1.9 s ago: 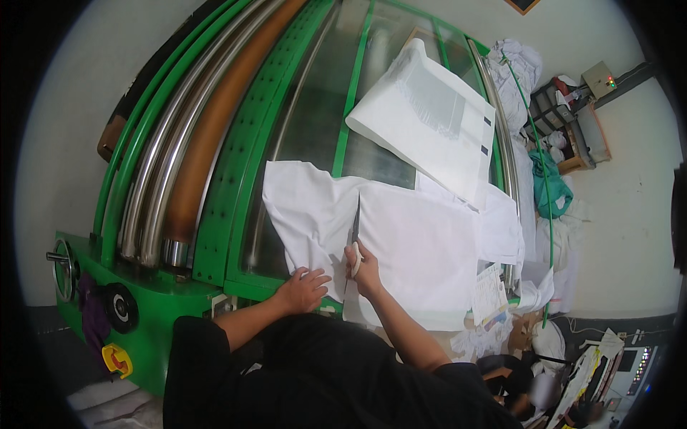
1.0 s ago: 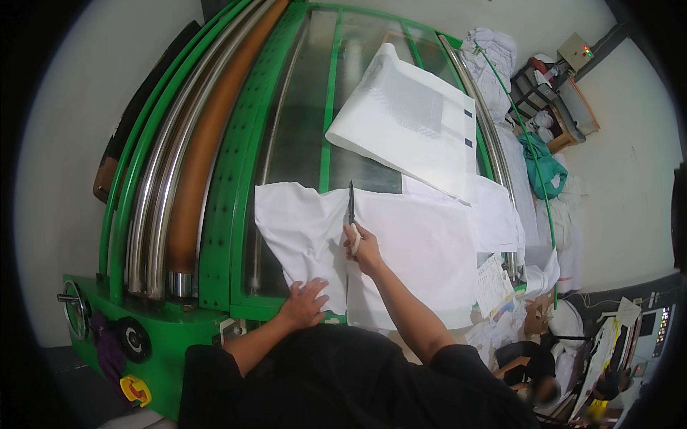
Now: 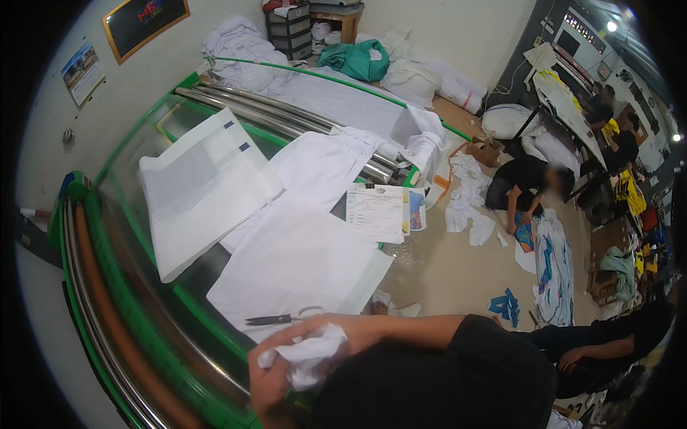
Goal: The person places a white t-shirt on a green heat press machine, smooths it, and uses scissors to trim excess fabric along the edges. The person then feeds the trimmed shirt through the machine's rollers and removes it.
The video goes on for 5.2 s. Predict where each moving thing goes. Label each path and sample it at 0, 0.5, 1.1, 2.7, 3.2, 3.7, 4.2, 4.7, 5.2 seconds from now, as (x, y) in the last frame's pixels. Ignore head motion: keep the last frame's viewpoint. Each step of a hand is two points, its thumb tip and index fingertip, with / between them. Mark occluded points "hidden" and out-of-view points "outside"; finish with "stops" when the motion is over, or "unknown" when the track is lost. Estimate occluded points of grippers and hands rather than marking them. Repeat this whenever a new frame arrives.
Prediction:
white-handled scissors: (289, 319) (289, 319) (289, 319) (305, 286) (321, 256) (332, 269) (344, 282) stops
white fabric offcut: (308, 353) (463, 195) (462, 101) hidden hidden hidden hidden hidden hidden
white shirt panel with paper backing: (295, 273) (295, 273) (295, 273) (268, 315) (242, 336) (243, 339) stops
left hand: (289, 352)/(287, 328) (385, 308)/(374, 292) (301, 333)/(298, 332) (227, 372)/(220, 374) (246, 384)/(222, 390) unknown
right hand: (321, 365)/(286, 330) (499, 149)/(489, 146) (461, 114)/(459, 113) (315, 291)/(312, 279) (333, 257)/(334, 247) (276, 295)/(258, 276) (229, 314)/(212, 290) (230, 312)/(212, 288) (263, 327)/(233, 305)

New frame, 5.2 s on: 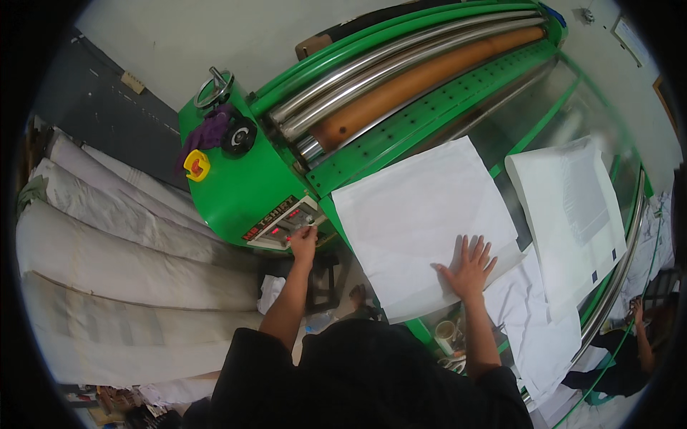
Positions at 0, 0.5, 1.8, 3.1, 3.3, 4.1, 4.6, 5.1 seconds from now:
white shirt panel with paper backing: (424, 225) (429, 231) (429, 231) (429, 231) (429, 231) (428, 188) (426, 169) (427, 168)
left hand: (316, 226)/(310, 224) (307, 214)/(305, 215) (306, 213)/(306, 215) (307, 212)/(306, 215) (307, 212)/(307, 215) (371, 227)/(358, 205) (382, 206)/(367, 178) unknown

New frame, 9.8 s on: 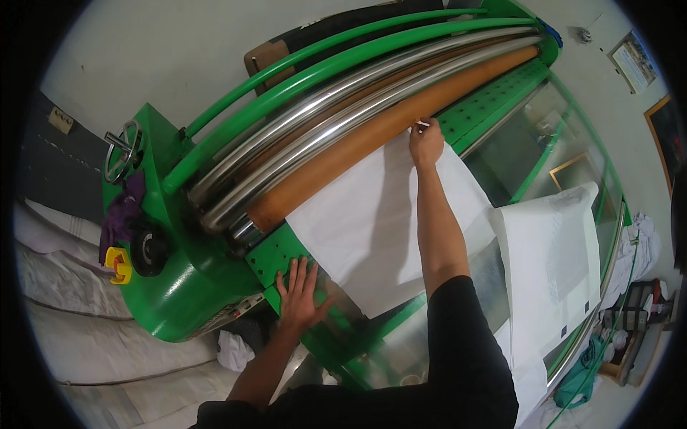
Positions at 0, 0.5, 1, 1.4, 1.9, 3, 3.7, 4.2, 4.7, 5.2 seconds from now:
left hand: (334, 299)/(312, 265) (334, 298)/(312, 265) (334, 294)/(312, 263) (331, 287)/(311, 259) (332, 288)/(311, 260) (370, 225)/(361, 201) (380, 217)/(349, 181) (387, 223)/(355, 183) (382, 222)/(353, 184) (385, 238)/(355, 188)
right hand: (416, 124)/(422, 122) (415, 124)/(432, 123) (413, 165)/(418, 154) (320, 378)/(308, 369) (360, 266)/(359, 252) (395, 191)/(418, 164) (398, 200)/(423, 167) (397, 147)/(416, 126) (401, 159)/(426, 135) (404, 152)/(433, 133)

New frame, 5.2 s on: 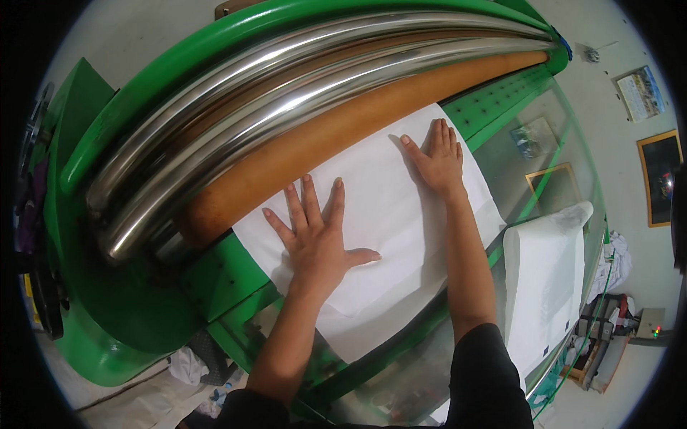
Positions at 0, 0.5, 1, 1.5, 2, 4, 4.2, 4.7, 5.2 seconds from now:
left hand: (372, 255)/(336, 183) (373, 267)/(340, 186) (370, 243)/(339, 183) (364, 237)/(329, 181) (354, 238)/(315, 184) (358, 240)/(349, 199) (364, 236)/(343, 189) (366, 239)/(341, 191) (362, 241)/(343, 194)
right hand: (404, 139)/(441, 121) (408, 134)/(445, 120) (408, 140)/(436, 118) (395, 153)/(430, 120) (389, 144)/(432, 115) (390, 176)/(422, 127) (397, 164)/(424, 121) (384, 173)/(406, 127) (386, 162)/(420, 123)

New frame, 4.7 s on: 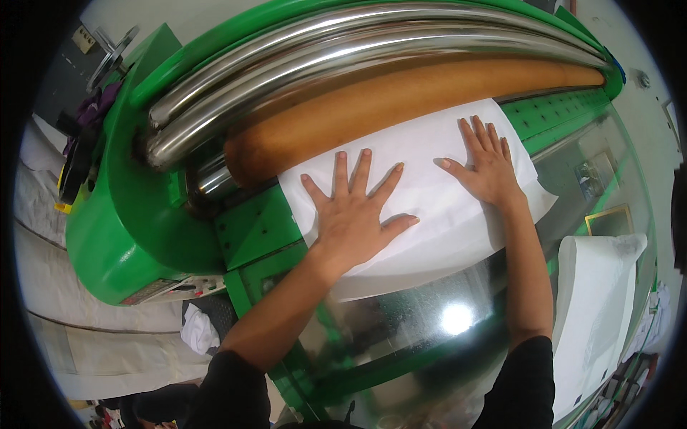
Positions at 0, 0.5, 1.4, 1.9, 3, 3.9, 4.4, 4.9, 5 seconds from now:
white shirt panel with paper backing: (414, 198) (415, 196) (414, 198) (414, 191) (419, 194) (414, 190) (411, 187) (415, 180) (418, 179)
left hand: (414, 220)/(394, 169) (409, 223)/(396, 170) (406, 226)/(395, 176) (407, 226)/(398, 176) (407, 221)/(398, 172) (415, 244)/(397, 184) (406, 236)/(390, 177) (408, 206)/(398, 154) (408, 213)/(396, 157)
right hand: (441, 162)/(465, 122) (443, 152)/(479, 121) (447, 158)/(477, 123) (450, 154)/(486, 122) (459, 142)/(490, 118) (457, 149)/(477, 114) (433, 155)/(468, 123) (430, 148)/(458, 117) (433, 149)/(455, 119)

